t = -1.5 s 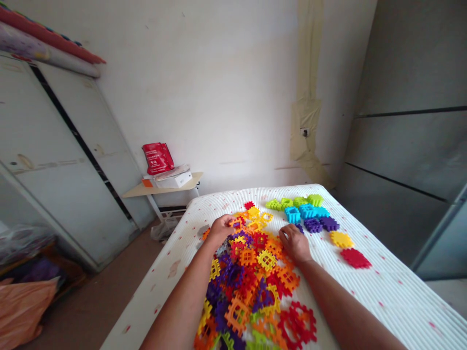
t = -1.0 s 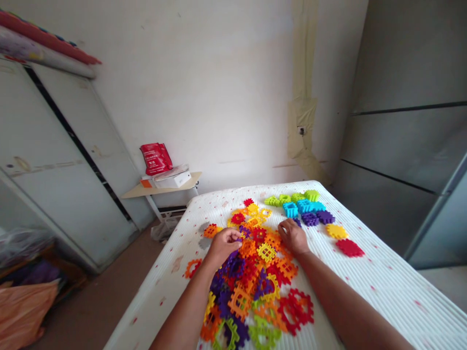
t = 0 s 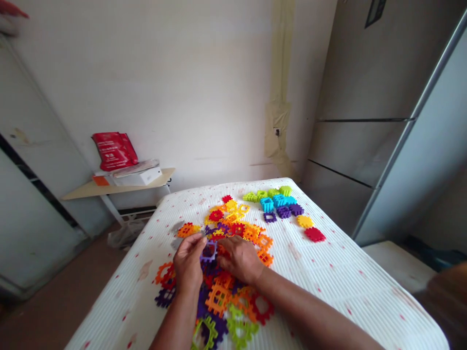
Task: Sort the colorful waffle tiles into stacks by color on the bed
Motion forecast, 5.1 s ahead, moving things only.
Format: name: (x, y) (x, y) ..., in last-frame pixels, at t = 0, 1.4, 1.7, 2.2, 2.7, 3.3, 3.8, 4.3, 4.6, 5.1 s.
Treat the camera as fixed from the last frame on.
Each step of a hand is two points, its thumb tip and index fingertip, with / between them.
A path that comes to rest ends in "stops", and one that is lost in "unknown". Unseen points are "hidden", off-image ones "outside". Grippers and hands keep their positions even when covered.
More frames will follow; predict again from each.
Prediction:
purple square frame tile: (209, 252) (252, 215) (269, 214) stops
left hand: (205, 239)/(199, 235) (211, 238)/(206, 232) (213, 239)/(207, 233) (212, 239)/(207, 233) (207, 239)/(204, 234) (190, 238)/(190, 233) (170, 251)/(171, 245) (173, 254)/(171, 250) stops
right hand: (219, 259)/(219, 247) (253, 223)/(255, 216) (268, 219)/(272, 217) (266, 220)/(272, 217) (268, 220)/(272, 216) (261, 216)/(263, 212) (223, 217)/(223, 216) (214, 222)/(216, 217) (220, 219)/(219, 218) (217, 230)/(214, 229)

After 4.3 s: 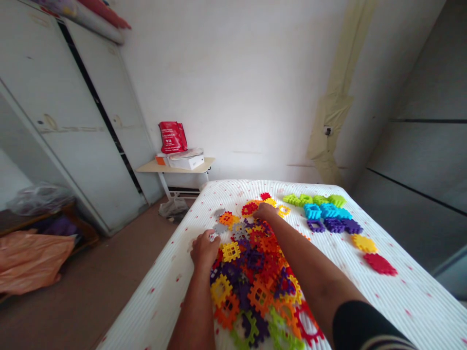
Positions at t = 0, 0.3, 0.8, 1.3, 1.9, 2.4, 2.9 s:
purple square frame tile: hidden hidden hidden hidden (252, 221) (265, 225) (263, 223)
right hand: (253, 216)/(254, 211) (260, 215)/(258, 213) (262, 226)/(258, 224) (248, 234)/(240, 225) (256, 234)/(251, 226) (269, 270)/(256, 261) (269, 230)/(260, 222)

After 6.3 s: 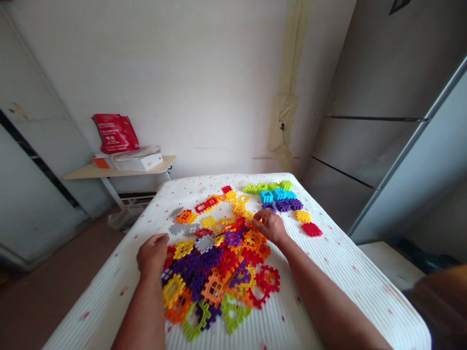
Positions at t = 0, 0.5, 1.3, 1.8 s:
purple square frame tile: hidden (243, 232) (256, 220) (255, 221)
right hand: (253, 221)/(253, 220) (241, 240)/(245, 234) (257, 224)/(257, 217) (255, 227)/(258, 219)

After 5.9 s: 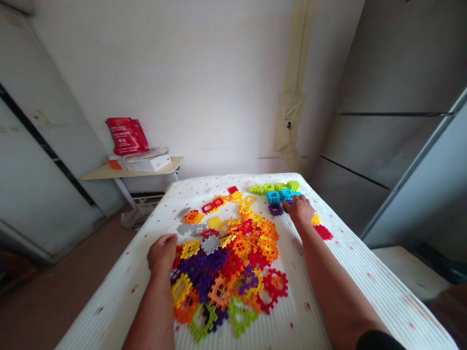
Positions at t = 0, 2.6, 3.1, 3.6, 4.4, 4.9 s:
purple triangle tile: hidden (259, 211) (246, 220) (252, 211) (256, 213) (257, 213)
right hand: (285, 201)/(290, 200) (267, 213)/(263, 214) (255, 223)/(250, 221) (262, 215)/(258, 215) (252, 219)/(253, 219) (256, 219)/(259, 218)

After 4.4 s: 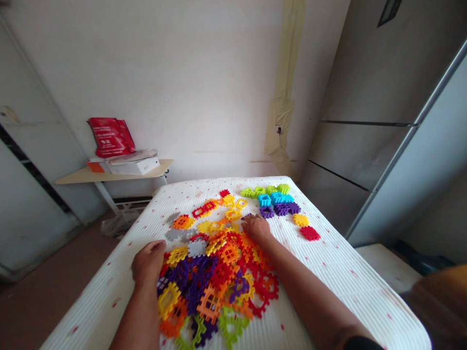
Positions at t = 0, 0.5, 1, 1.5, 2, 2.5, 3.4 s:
purple triangle tile: hidden hidden (212, 237) (208, 237) (204, 236) (223, 219) (248, 216)
right hand: (244, 223)/(245, 223) (248, 222)/(251, 222) (240, 233)/(242, 229) (241, 222)/(235, 221) (211, 239)/(204, 238) (229, 221)/(223, 215) (256, 214)/(252, 215)

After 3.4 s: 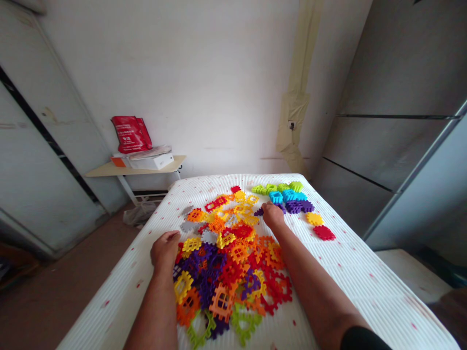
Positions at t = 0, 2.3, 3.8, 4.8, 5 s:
purple square frame tile: hidden (266, 223) (278, 207) stops
right hand: (267, 211)/(264, 211) (273, 226)/(269, 227) (277, 208)/(281, 208) (270, 230)/(267, 227) (266, 234)/(262, 229)

